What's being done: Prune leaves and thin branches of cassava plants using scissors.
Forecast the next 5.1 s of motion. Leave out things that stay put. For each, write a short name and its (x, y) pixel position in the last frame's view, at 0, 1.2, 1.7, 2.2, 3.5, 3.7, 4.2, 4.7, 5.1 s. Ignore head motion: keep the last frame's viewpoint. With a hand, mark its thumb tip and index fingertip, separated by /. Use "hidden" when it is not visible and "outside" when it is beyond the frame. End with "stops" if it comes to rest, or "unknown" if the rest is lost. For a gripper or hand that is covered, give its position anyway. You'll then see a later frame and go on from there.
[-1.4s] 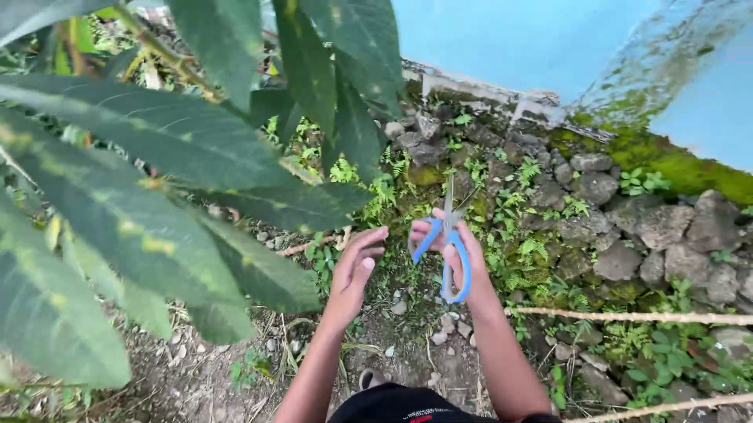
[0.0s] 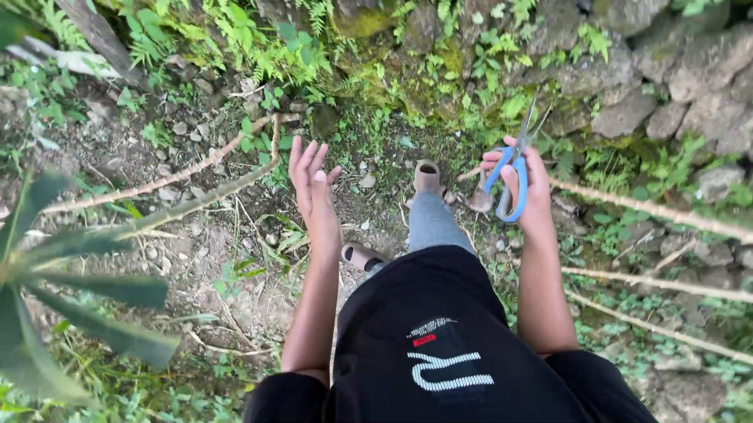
blue-handled scissors: (516, 160) outside outside outside outside outside (197, 50) (210, 78) (225, 69)
left hand: (315, 170)/(301, 141) (184, 118)/(162, 84) (202, 154)/(188, 151) (196, 156)/(181, 147) (190, 157)/(108, 195) (201, 187)/(136, 220) (263, 193)/(200, 211) (312, 208)/(236, 243) (303, 181)/(230, 212)
right hand: (504, 164)/(507, 139) outside outside (172, 11)/outside (170, 11)/(76, 7) (177, 17)/(80, 20) (249, 71)/(154, 87) (246, 99)/(168, 112) (257, 93)/(186, 101)

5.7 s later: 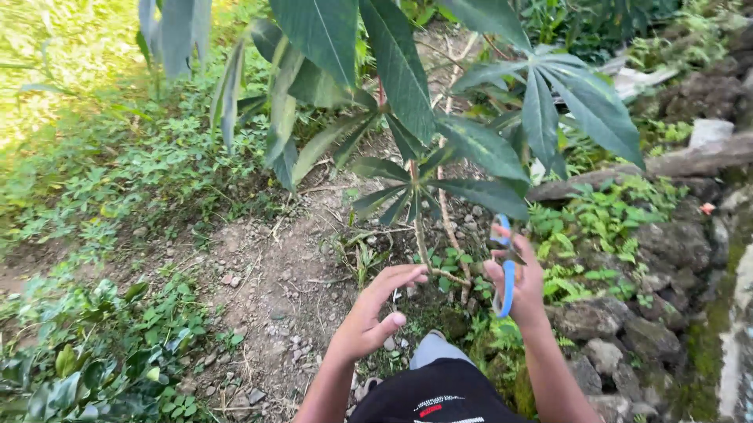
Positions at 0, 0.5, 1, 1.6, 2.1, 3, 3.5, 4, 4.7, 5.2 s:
blue-handled scissors: (508, 256) (520, 232) (569, 261) (606, 334) (598, 372) (723, 360) (737, 270) (634, 186) (605, 187) (601, 176)
left hand: (405, 316)/(420, 268) (438, 309)/(448, 254) (502, 291)/(513, 245) (489, 285)/(505, 256) (478, 301)/(488, 265) (527, 244)/(539, 221) (516, 237)/(514, 222) (530, 215)/(528, 194) (552, 236)/(546, 221) (621, 213)/(591, 164)
right hand: (486, 263)/(501, 232) (499, 240)/(510, 209) (551, 264)/(555, 243) (585, 322)/(595, 311) (580, 362)/(588, 343) (716, 347)/(722, 345) (725, 262)/(731, 262) (622, 181)/(621, 172) (599, 187)/(590, 177) (594, 179)/(583, 166)

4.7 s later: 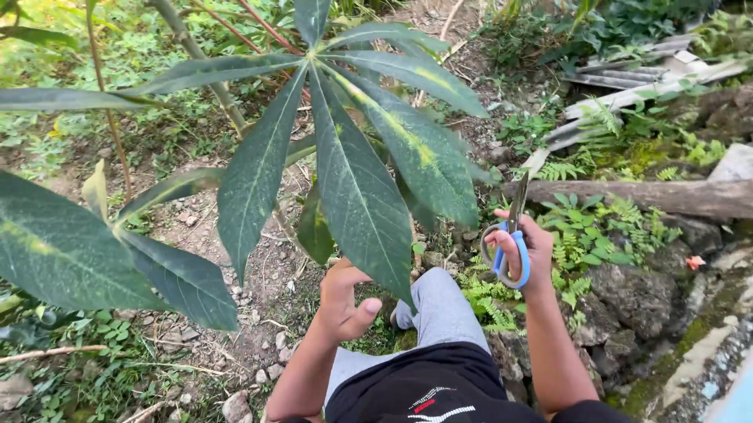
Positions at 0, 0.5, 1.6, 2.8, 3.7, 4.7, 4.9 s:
blue-handled scissors: (511, 233) (497, 221) (450, 281) (546, 84) (449, 130) (500, 156) (530, 115)
left hand: (380, 299)/(383, 275) (374, 336)/(373, 243) (353, 333)/(377, 254) (390, 257)/(402, 222) (320, 239)/(304, 196) (292, 211)/(299, 194) (327, 184)/(334, 167)
right hand: (500, 232)/(499, 213) (484, 225)/(483, 201) (436, 312)/(427, 251) (536, 104)/(529, 65) (432, 152)/(425, 105) (484, 167)/(490, 125) (514, 127)/(519, 90)

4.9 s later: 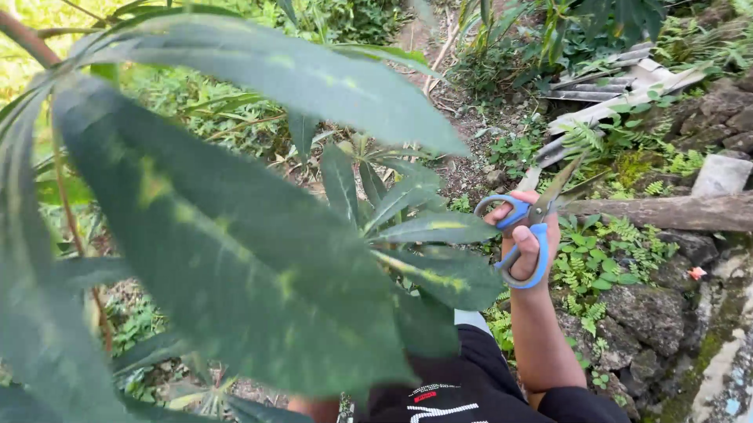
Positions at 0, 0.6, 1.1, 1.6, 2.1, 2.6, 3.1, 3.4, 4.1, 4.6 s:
blue-handled scissors: (533, 216) (535, 114) (492, 53) (470, 72) (530, 112) (546, 94) (436, 49) (410, 43) (448, 62) (438, 106)
left hand: (377, 306)/(380, 290) (413, 198)/(405, 189) (389, 151)/(372, 143) (408, 147)/(392, 123) (381, 177)/(378, 151) (381, 170)/(369, 146) (417, 114)/(392, 104) (446, 108)/(411, 97) (432, 114)/(387, 120) (432, 114)/(387, 123)
right hand: (522, 230)/(518, 192) (530, 121)/(522, 97) (489, 59)/(471, 45) (466, 77)/(449, 65) (523, 118)/(519, 98) (539, 100)/(535, 85) (435, 57)/(416, 49) (410, 51)/(386, 44) (474, 75)/(427, 82) (458, 120)/(407, 114)

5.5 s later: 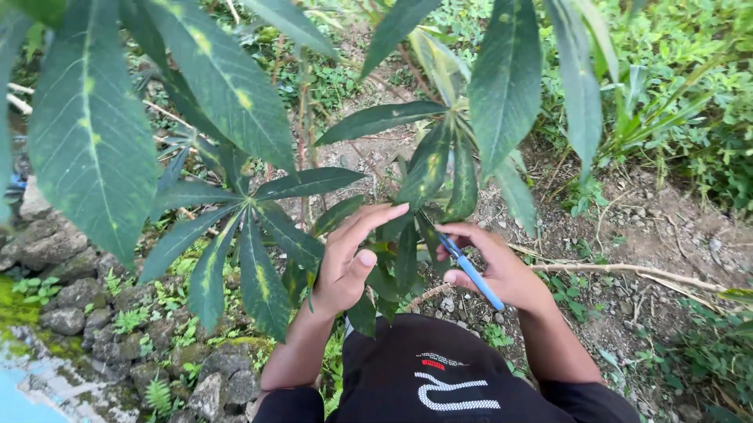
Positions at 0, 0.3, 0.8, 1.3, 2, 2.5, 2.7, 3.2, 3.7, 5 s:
blue-handled scissors: (459, 258) (507, 260) (534, 272) (541, 259) (594, 257) (561, 233) (566, 229) (595, 232) (575, 260) (554, 234)
left hand: (368, 254)/(396, 207) (376, 250)/(392, 203) (399, 226)/(411, 203) (443, 229)/(458, 196) (497, 209)/(503, 201) (507, 213)/(511, 204) (498, 212)/(497, 196) (484, 209)/(448, 223) (479, 217)/(496, 194) (486, 210)/(518, 183)
right hand: (444, 280)/(439, 227) (490, 283)/(483, 239) (524, 303)/(505, 251) (522, 277)/(520, 225) (553, 258)/(596, 223) (519, 219)/(564, 199) (527, 216)/(568, 197) (555, 221)/(600, 202) (533, 252)/(573, 234) (504, 235)/(585, 212)

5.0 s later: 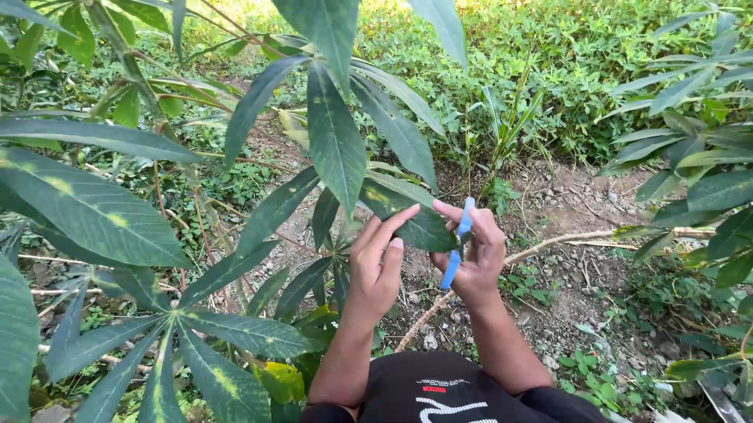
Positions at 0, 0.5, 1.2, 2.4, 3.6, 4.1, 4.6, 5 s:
blue-handled scissors: (460, 239) (478, 233) (475, 230) (449, 257) (466, 252) (474, 257) (482, 261) (475, 257)
yellow-spotted cassava leaf: (408, 216) (404, 210) (400, 216) (385, 216) (400, 197) (402, 197) (414, 200) (408, 200)
left hand: (396, 240)/(411, 208) (401, 238)/(375, 202) (412, 226)/(412, 216) (389, 217)/(388, 204) (403, 202)/(403, 191) (407, 199)/(415, 191) (419, 201)/(426, 193) (418, 200)/(428, 194)
right hand: (424, 256)/(472, 212) (442, 236)/(482, 198) (443, 241)/(463, 200) (432, 300)/(426, 234) (452, 296)/(440, 233) (460, 304)/(450, 233) (465, 307)/(458, 236) (462, 297)/(458, 245)

